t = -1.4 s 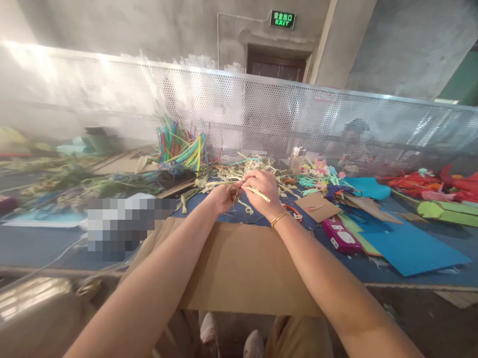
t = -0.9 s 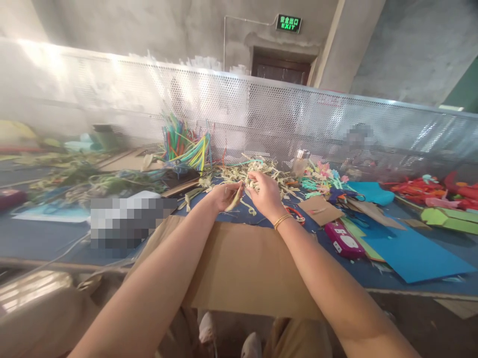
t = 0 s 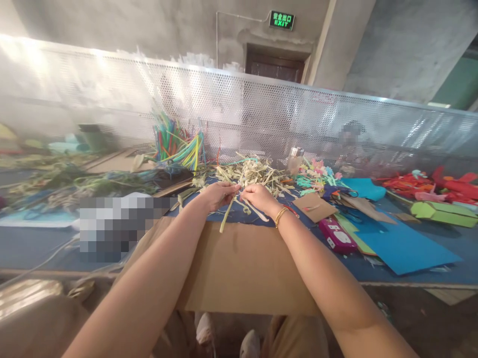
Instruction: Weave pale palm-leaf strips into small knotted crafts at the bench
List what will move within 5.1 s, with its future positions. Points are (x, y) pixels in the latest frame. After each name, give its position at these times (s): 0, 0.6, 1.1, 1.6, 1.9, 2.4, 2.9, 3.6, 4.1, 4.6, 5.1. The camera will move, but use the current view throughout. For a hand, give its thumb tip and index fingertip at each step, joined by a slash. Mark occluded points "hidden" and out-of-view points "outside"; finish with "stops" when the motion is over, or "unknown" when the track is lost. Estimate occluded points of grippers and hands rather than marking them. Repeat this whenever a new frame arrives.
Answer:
pale palm-leaf strip craft: (239, 194) (244, 199) (247, 201) (248, 198) (244, 186) (245, 188) (244, 186) stops
left hand: (241, 188)/(236, 191) (247, 194)/(246, 195) (248, 200)/(247, 198) (250, 197)/(250, 197) (243, 187)/(240, 187) (243, 189)/(241, 193) (246, 186)/(242, 186) (245, 185)/(241, 185) (246, 185)/(240, 184) (244, 187)/(239, 193) (247, 186)/(241, 195)
right hand: (241, 194)/(242, 202) (246, 184)/(248, 188) (240, 188)/(245, 197) (245, 182)/(247, 186) (246, 184)/(249, 181) (246, 188)/(246, 188) (246, 186)/(247, 188) (245, 187)/(246, 187) stops

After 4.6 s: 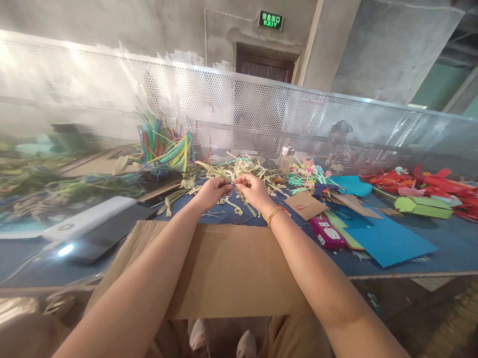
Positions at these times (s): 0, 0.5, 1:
pale palm-leaf strip craft: (233, 183) (234, 184) (237, 174)
left hand: (235, 187)/(229, 193) (238, 187)/(231, 195) (231, 180)/(229, 172)
right hand: (238, 186)/(236, 184) (238, 185)/(235, 185) (250, 176)/(247, 176)

